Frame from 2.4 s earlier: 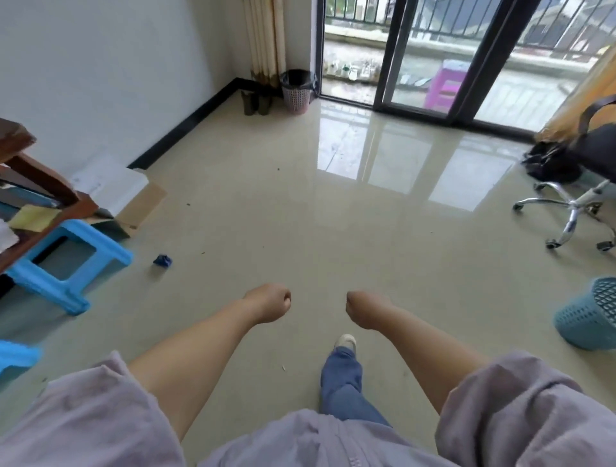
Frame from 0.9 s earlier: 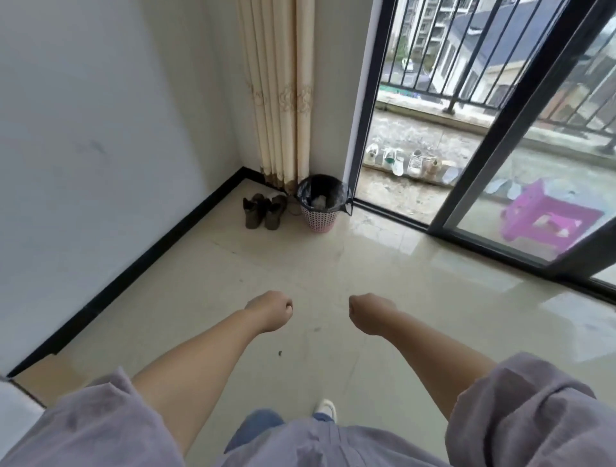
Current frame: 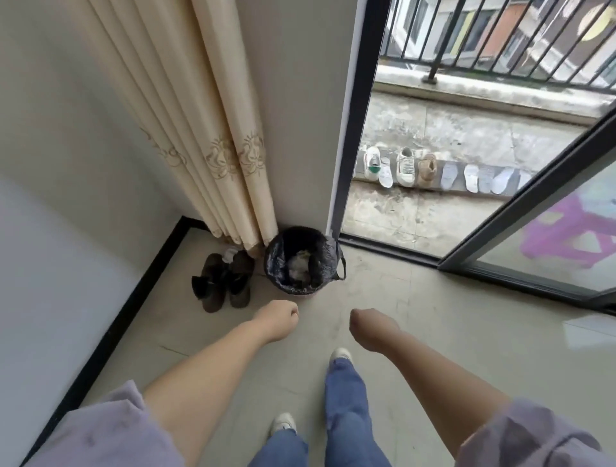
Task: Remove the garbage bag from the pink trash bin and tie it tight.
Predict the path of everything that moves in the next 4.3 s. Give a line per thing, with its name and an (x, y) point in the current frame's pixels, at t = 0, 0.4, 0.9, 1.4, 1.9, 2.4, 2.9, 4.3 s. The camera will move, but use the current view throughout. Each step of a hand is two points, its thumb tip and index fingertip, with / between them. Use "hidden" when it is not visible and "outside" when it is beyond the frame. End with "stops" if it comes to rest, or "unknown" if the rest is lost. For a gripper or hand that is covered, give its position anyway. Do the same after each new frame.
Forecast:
black garbage bag: (301, 260) (301, 260) (298, 262) (301, 261) (302, 265) (291, 267) (304, 268) (298, 287)
left hand: (291, 312)/(296, 319) (289, 280)/(285, 278) (277, 278)/(271, 282) (269, 271)/(276, 275) (275, 278)/(279, 283) (291, 283)/(294, 284) (280, 279)/(284, 272) (272, 289)/(278, 297)
right hand: (362, 319)/(360, 323) (330, 283)/(329, 287) (331, 265)/(330, 274) (334, 270)/(334, 269) (341, 266)/(337, 270) (304, 291)/(308, 291) (324, 271)/(321, 261) (309, 283)/(302, 280)

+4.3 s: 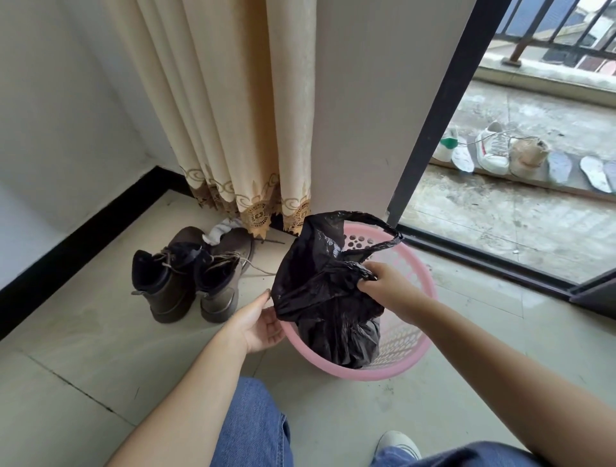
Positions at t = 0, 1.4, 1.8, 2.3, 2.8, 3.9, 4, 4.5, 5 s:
black garbage bag: (329, 294) (340, 323) (344, 323) (342, 314) (348, 296) (460, 360) (436, 362) (442, 370) (452, 347)
pink perforated trash bin: (358, 300) (358, 300) (358, 300) (350, 302) (352, 299) (327, 257) (331, 256) (339, 257) (339, 257)
left hand: (277, 291)/(286, 307) (335, 292)/(349, 264) (340, 287)/(358, 288) (295, 272)/(278, 244) (285, 293)/(288, 282) (303, 286)/(295, 284) (330, 291)/(320, 294) (469, 318)/(463, 312) (465, 245)/(489, 234)
right hand: (360, 284)/(346, 277) (351, 300)/(340, 296) (358, 293)/(344, 244) (366, 284)/(356, 281) (382, 246)/(369, 246) (490, 294)/(488, 303) (474, 313)/(470, 318) (491, 310)/(473, 308) outside

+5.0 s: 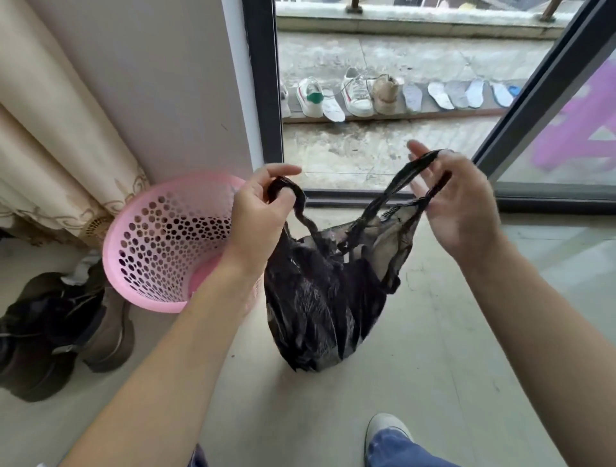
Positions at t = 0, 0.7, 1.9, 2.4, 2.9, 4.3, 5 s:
black garbage bag: (325, 294) (334, 303) (342, 323) (334, 334) (331, 321) (325, 312) hidden
left hand: (291, 190)/(302, 171) (362, 217)/(379, 205) (313, 262)/(304, 271) (224, 345)/(224, 346) (264, 313)/(274, 316) (336, 284)/(319, 289) unknown
right hand: (430, 159)/(431, 166) (318, 225)/(328, 248) (352, 253)/(341, 257) (433, 315)/(433, 333) (416, 253)/(415, 260) (347, 286)/(356, 287) unknown

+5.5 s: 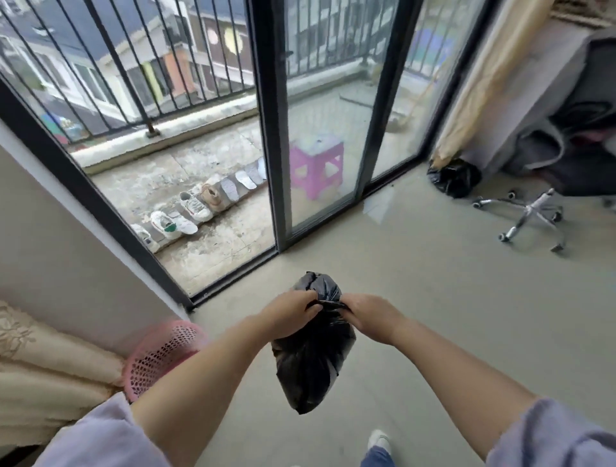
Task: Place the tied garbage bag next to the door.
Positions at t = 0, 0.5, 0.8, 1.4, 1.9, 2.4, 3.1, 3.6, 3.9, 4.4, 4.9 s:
black garbage bag: (313, 345) (598, 444) outside outside outside hidden hidden hidden hidden hidden hidden
left hand: (320, 304)/(311, 307) outside/(610, 408) outside outside unknown
right hand: (339, 306)/(345, 306) outside outside outside unknown

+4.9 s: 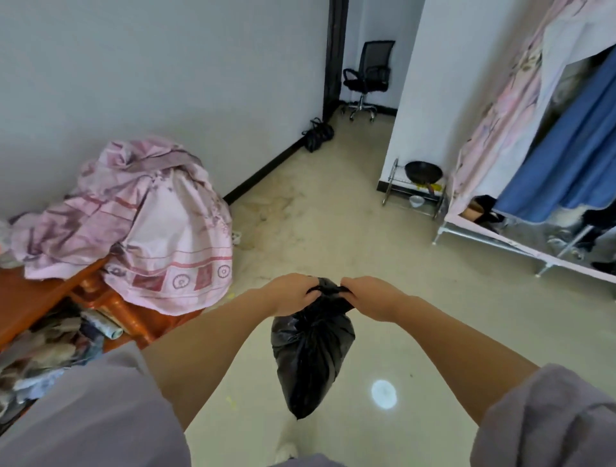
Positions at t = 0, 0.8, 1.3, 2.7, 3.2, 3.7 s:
black garbage bag: (312, 347) (323, 171) (319, 131) (319, 83) (314, 95) (302, 128)
left hand: (318, 289)/(311, 293) (319, 148)/(315, 153) (321, 110)/(316, 114) (316, 77)/(315, 80) (301, 88)/(302, 90) (286, 100)/(284, 102)
right hand: (340, 288)/(347, 294) (331, 145)/(333, 150) (329, 111)/(332, 115) (322, 76)/(324, 78) (309, 90)/(311, 92) (301, 120)/(302, 123)

